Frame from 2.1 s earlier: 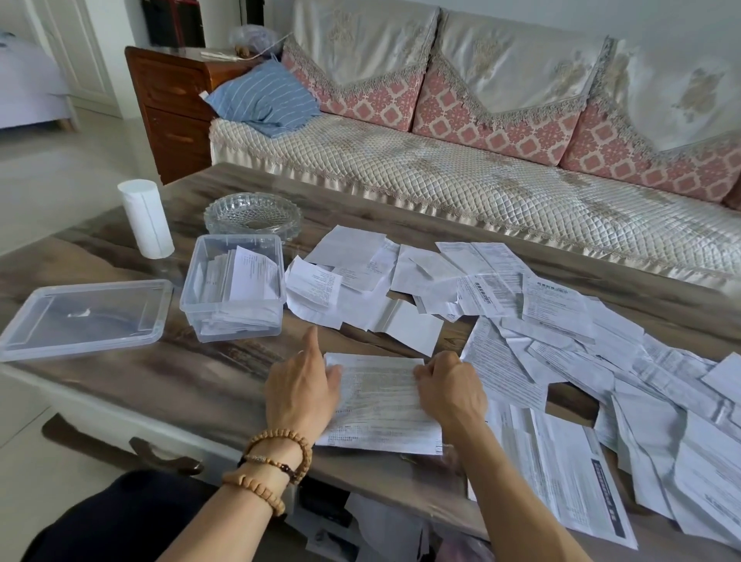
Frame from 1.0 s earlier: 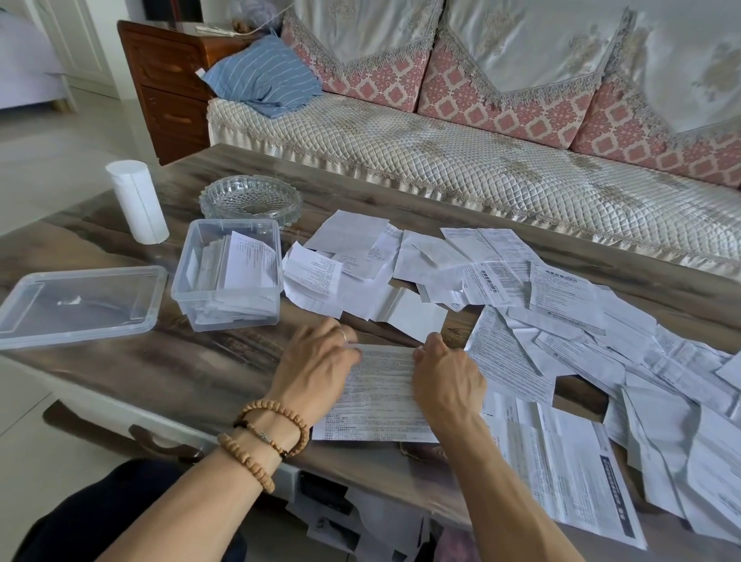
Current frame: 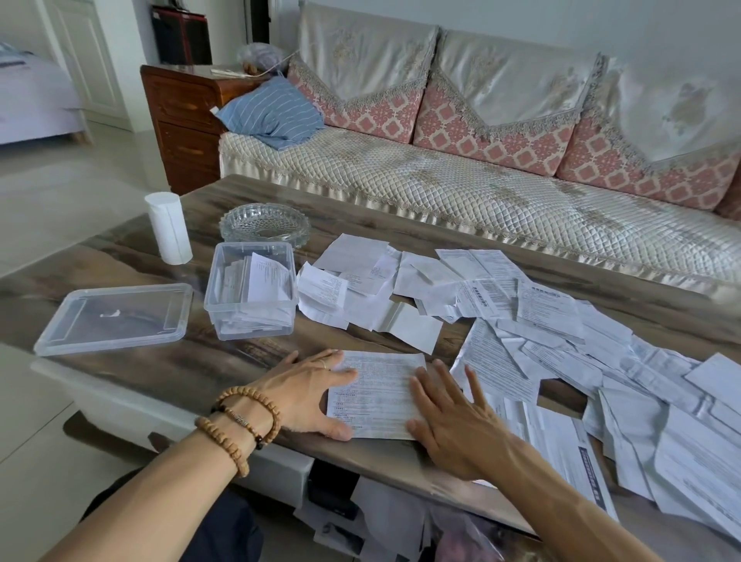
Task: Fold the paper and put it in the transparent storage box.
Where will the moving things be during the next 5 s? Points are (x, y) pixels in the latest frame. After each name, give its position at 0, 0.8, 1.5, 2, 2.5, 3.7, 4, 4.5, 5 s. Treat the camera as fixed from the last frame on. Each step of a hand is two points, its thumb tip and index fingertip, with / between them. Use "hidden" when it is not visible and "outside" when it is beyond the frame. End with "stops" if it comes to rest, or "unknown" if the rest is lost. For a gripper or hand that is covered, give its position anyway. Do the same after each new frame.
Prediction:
folded printed paper sheets: (376, 395) (381, 394) (499, 417) (513, 440) (520, 440) (389, 369) (387, 369) (386, 364) (357, 363)
printed leaflet with dark stripe: (553, 454) (553, 454) (553, 454) (553, 454) (583, 487) (434, 378) (432, 377) (428, 368) (386, 364)
left hand: (352, 433)/(356, 364) (352, 432)/(348, 355) (471, 413)/(473, 381) (502, 460)/(507, 439) (505, 461)/(508, 439) (373, 391)/(370, 366) (375, 372)/(371, 351) (370, 362)/(366, 353) (340, 363)/(330, 359)
right hand: (414, 419)/(411, 367) (399, 364)/(424, 352) (530, 415)/(525, 416) (549, 425)/(585, 434) (538, 432)/(571, 445) (413, 392)/(415, 373) (412, 380)/(416, 366) (410, 381)/(412, 368) (426, 370)/(429, 369)

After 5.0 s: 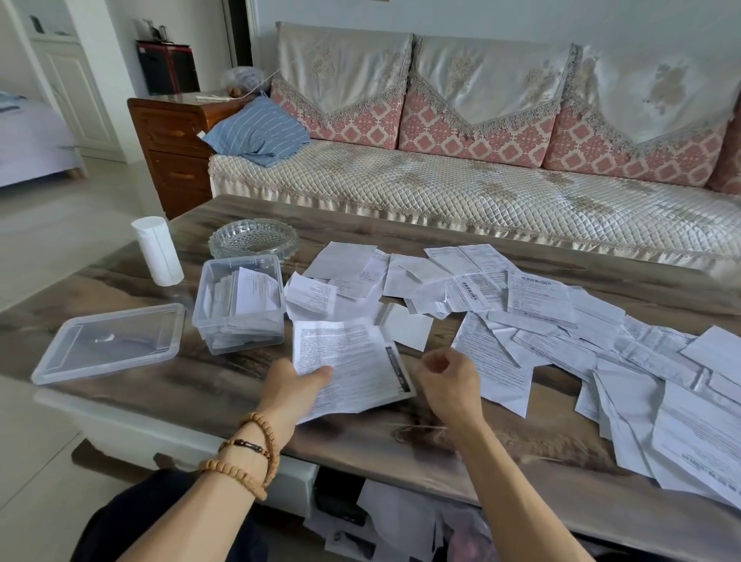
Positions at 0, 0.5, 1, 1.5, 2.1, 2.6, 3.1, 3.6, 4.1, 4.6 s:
folded printed paper sheets: (347, 366) (333, 389) (339, 403) (346, 393) (345, 392) (345, 391) (350, 390) (336, 392) (331, 391) (346, 390)
printed leaflet with dark stripe: (376, 364) (355, 375) (344, 384) (352, 367) hidden hidden hidden hidden hidden hidden
left hand: (330, 368)/(322, 365) (303, 401)/(304, 392) (328, 446)/(333, 426) (333, 381)/(312, 374) (323, 365)/(296, 371) (306, 350)/(301, 361) (350, 388)/(357, 378) (334, 391)/(342, 361) (324, 397)/(334, 361) (323, 397)/(331, 363)
right hand: (416, 367)/(418, 365) (372, 430)/(354, 427) (392, 431)/(360, 422) (378, 378)/(387, 391) (381, 372)/(389, 382) (380, 367)/(389, 372) (376, 365)/(387, 368) (341, 383)/(350, 357) (334, 389)/(337, 356) (375, 368)/(392, 361)

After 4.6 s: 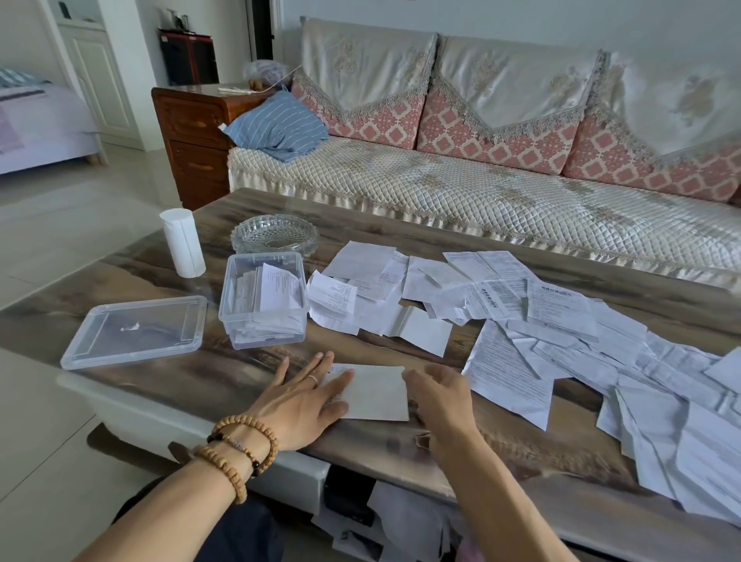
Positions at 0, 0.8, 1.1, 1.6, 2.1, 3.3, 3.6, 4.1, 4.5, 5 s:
folded printed paper sheets: (366, 392) (349, 351) (307, 294) (263, 291) (262, 293) (271, 289) stops
bunch of white printed leaflets: (508, 374) (508, 374) (508, 374) (508, 374) (508, 374) (508, 374) (511, 373) (511, 406) (546, 432) (553, 435)
white leaflet with bold heading: (710, 455) (710, 455) (710, 455) (710, 455) (710, 455) (710, 455) (710, 455) (710, 455) outside (574, 373)
left hand: (344, 398)/(351, 364) (326, 337)/(317, 351) (261, 300)/(258, 319) (248, 296)/(253, 318) (263, 303)/(257, 319) (439, 346)/(435, 344) (499, 357)/(486, 352) (513, 404)/(511, 387) (555, 415)/(540, 393) (563, 369)/(567, 401)
right hand: (399, 373)/(414, 366) (381, 350)/(383, 345) (335, 291)/(327, 294) (284, 274)/(284, 261) (259, 307)/(248, 287) (510, 359)/(513, 359) (530, 364)/(540, 374) (545, 379)/(554, 388) (649, 451)/(701, 438) (620, 417)/(602, 418)

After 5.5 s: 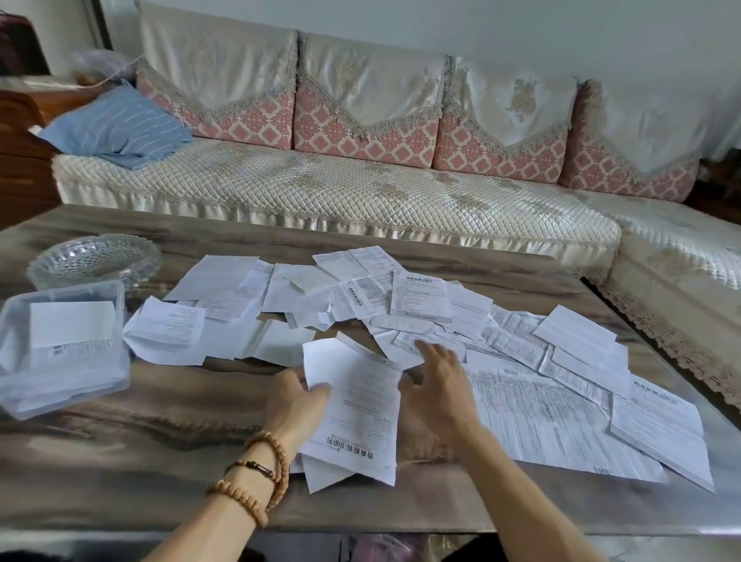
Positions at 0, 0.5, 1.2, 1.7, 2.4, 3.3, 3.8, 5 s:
bunch of white printed leaflets: (350, 411) (344, 403) (343, 375) (309, 407) (174, 444) (206, 438) (247, 425) (218, 444)
white leaflet with bold heading: (357, 408) (346, 397) (343, 363) hidden hidden hidden hidden hidden
left hand: (325, 382)/(326, 386) (321, 369)/(318, 357) (317, 346)/(311, 333) (273, 366)/(280, 383) (132, 441)/(128, 401) (163, 420)/(118, 354) (225, 387)/(230, 404) (189, 395)/(198, 400)
right hand: (403, 373)/(415, 340) (438, 348)/(441, 341) (408, 312)/(427, 301) (347, 394)/(343, 367) (216, 350)/(266, 314) (389, 345)/(389, 350) (291, 427)/(299, 430) (271, 408)/(252, 394)

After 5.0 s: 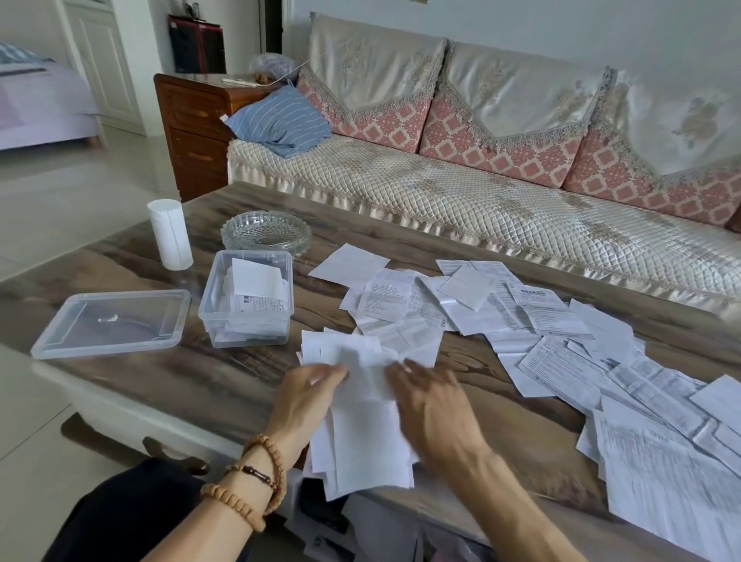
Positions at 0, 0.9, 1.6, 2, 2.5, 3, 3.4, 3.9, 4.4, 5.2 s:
bunch of white printed leaflets: (359, 415) (392, 378) (394, 375) (397, 371) (392, 366) (390, 371) (387, 366) (388, 366) (365, 391) (355, 424)
left hand: (347, 365)/(350, 371) (364, 361)/(351, 345) (370, 391)/(366, 376) (371, 386)/(369, 372) (371, 381)/(367, 365) (361, 368)/(367, 350) (353, 361)/(352, 351) (352, 365)/(347, 378) (332, 408)/(343, 403) (325, 415)/(306, 420)
right hand: (412, 397)/(393, 379) (419, 384)/(420, 382) (409, 400)/(411, 386) (412, 395)/(416, 368) (397, 401)/(403, 382) (408, 389)/(409, 378) (422, 381)/(420, 374) (425, 371)/(430, 375) (368, 451)/(362, 432) (367, 464)/(365, 442)

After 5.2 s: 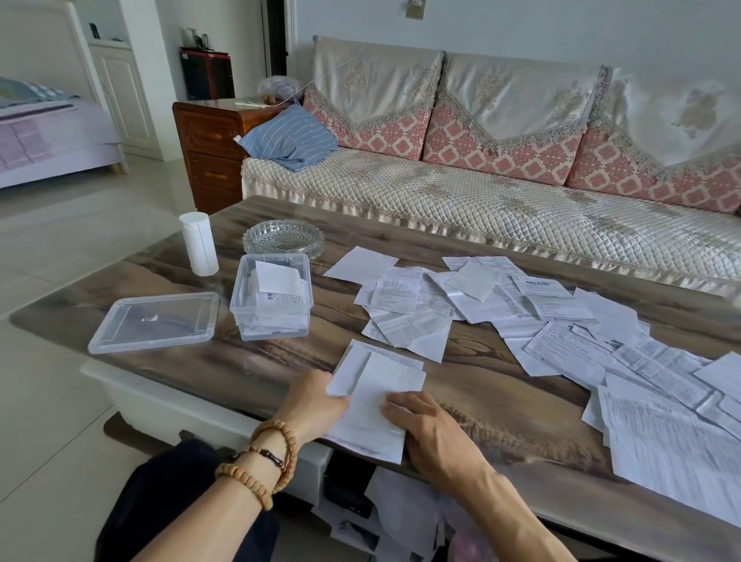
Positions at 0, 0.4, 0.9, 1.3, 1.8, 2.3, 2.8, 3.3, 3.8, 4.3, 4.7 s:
bunch of white printed leaflets: (373, 400) (368, 399) (372, 392) (374, 386) (375, 383) (371, 385) (375, 385) (371, 384) stops
left hand: (346, 393)/(329, 395) (304, 384)/(330, 375) (362, 414)/(359, 428) (362, 380)/(339, 390) (352, 360)/(347, 355) (343, 355)/(344, 354) (364, 359)/(365, 362) (363, 371)/(364, 366) (348, 376)/(357, 349) (344, 384)/(349, 349) (341, 385)/(341, 350)
right hand: (385, 433)/(383, 417) (416, 423)/(387, 409) (398, 423)/(397, 423) (401, 374)/(412, 384) (407, 359)/(410, 374) (402, 350)/(409, 358) (400, 349)/(409, 358) (385, 365)/(385, 367) (399, 378)/(402, 357) (383, 377)/(390, 349) (390, 383)/(408, 362)

